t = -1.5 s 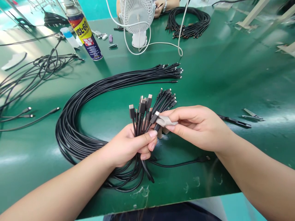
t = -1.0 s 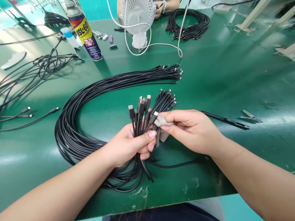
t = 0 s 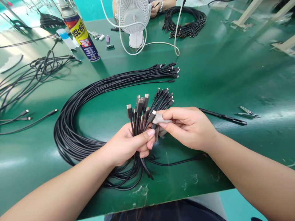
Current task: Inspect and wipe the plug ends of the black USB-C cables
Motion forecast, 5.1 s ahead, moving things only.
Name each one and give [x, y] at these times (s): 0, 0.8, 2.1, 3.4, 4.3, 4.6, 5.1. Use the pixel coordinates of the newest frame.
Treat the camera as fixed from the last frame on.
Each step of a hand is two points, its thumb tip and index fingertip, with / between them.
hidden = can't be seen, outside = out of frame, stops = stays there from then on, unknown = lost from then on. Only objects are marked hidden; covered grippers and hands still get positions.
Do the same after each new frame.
bundle of black USB-C cables: [138, 122] [138, 123] [139, 124] [139, 120] [134, 122] [135, 124] [132, 123]
small grey wiping cloth: [159, 121] [167, 129] [205, 80] stops
single black USB-C cable: [199, 157] [199, 157] [199, 157] [181, 107] [152, 128] [150, 129] [148, 126]
left hand: [159, 131]/[153, 145] [158, 135]/[162, 138] [163, 137]/[161, 133] [159, 130]/[156, 136] [158, 134]/[161, 134] [161, 136]/[149, 141] [163, 131]/[146, 138]
right hand: [161, 123]/[160, 128] [162, 123]/[161, 128] [177, 138]/[180, 125] [172, 137]/[167, 142] [147, 149]/[152, 157] [147, 149]/[146, 156] [148, 142]/[144, 151]

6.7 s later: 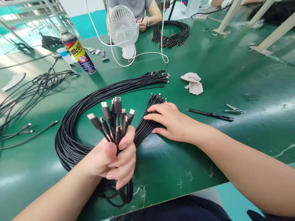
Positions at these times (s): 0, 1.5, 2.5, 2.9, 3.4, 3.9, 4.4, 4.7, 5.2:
bundle of black USB-C cables: [115, 130] [130, 127] [126, 126] [127, 126] [126, 126] [127, 126] [126, 126] [127, 127] [129, 127]
left hand: [110, 143]/[121, 152] [153, 134]/[143, 137] [150, 133]/[139, 135] [150, 134]/[139, 134] [151, 133]/[139, 135] [151, 133]/[139, 135] [150, 133]/[139, 134] [151, 133]/[141, 132] [152, 131]/[146, 130]
right hand: [153, 131]/[146, 121] [157, 120]/[165, 79] [147, 126]/[147, 128] [148, 127]/[145, 128] [146, 126]/[146, 123] [144, 126]/[144, 125] [146, 127]/[145, 126] [143, 132]/[149, 127] [140, 130]/[152, 128]

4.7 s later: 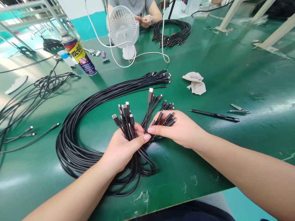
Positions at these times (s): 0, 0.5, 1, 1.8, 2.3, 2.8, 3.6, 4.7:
left hand: [153, 136]/[143, 134] [154, 134]/[148, 132] [154, 134]/[146, 136] [155, 132]/[152, 139] [159, 134]/[153, 144] [155, 134]/[149, 142] [155, 138]/[147, 141] [155, 132]/[150, 142]
right hand: [145, 135]/[151, 129] [141, 133]/[154, 130] [138, 130]/[140, 128] [141, 130]/[151, 135] [140, 132]/[152, 136] [139, 132]/[151, 135] [143, 130]/[147, 137] [145, 127]/[151, 138]

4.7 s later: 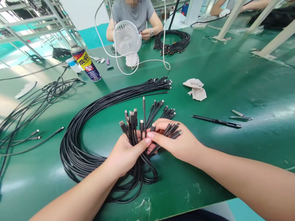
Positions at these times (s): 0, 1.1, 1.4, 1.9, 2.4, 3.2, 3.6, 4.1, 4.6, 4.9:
left hand: [157, 138]/[153, 147] [156, 139]/[150, 145] [156, 139]/[152, 141] [158, 143]/[147, 143] [157, 138]/[142, 142] [155, 139]/[143, 141] [155, 141]/[142, 144] [157, 142]/[143, 143] [157, 142]/[144, 143] [161, 145]/[146, 146]
right hand: [148, 132]/[154, 143] [145, 134]/[150, 137] [143, 134]/[151, 136] [141, 140]/[149, 138] [146, 132]/[147, 139] [145, 132]/[152, 134] [147, 132]/[145, 140] [146, 132]/[142, 141] [146, 132]/[144, 142] [147, 135]/[147, 144]

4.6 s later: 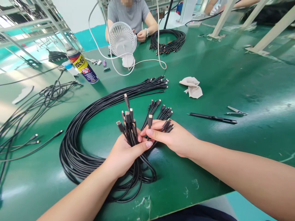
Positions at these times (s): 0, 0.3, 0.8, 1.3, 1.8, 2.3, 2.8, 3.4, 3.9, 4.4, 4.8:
bundle of black USB-C cables: [130, 134] [132, 136] [137, 137] [138, 138] [138, 138] [137, 138] [137, 138] [135, 137] stops
right hand: [143, 131]/[142, 141] [143, 135]/[144, 143] [153, 120]/[164, 125] [166, 120]/[168, 128] [169, 122]/[169, 129] [164, 118]/[167, 124] [166, 111]/[163, 112] [173, 110]/[165, 115] [178, 89]/[164, 99] [174, 93]/[169, 102] [167, 99]/[165, 105]

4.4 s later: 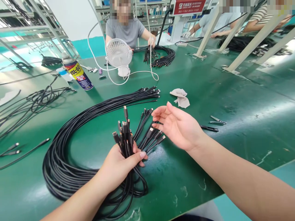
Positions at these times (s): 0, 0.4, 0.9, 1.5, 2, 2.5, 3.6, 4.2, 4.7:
bundle of black USB-C cables: [126, 145] [126, 145] [125, 145] [119, 141] [119, 141] [121, 141] [122, 141] [128, 143] [126, 141]
left hand: [149, 153]/[136, 154] [149, 152]/[135, 153] [148, 150]/[134, 153] [142, 145]/[131, 148] [140, 144]/[131, 147] [143, 145]/[132, 147] [145, 145]/[135, 147] [150, 150]/[145, 148] [149, 149]/[144, 149]
right hand: [163, 105]/[159, 113] [157, 109]/[156, 115] [157, 108]/[146, 115] [134, 147]/[142, 144] [136, 146]/[140, 144] [134, 148]/[144, 147] [133, 147]/[147, 146] [129, 148]/[147, 145] [128, 148]/[146, 148]

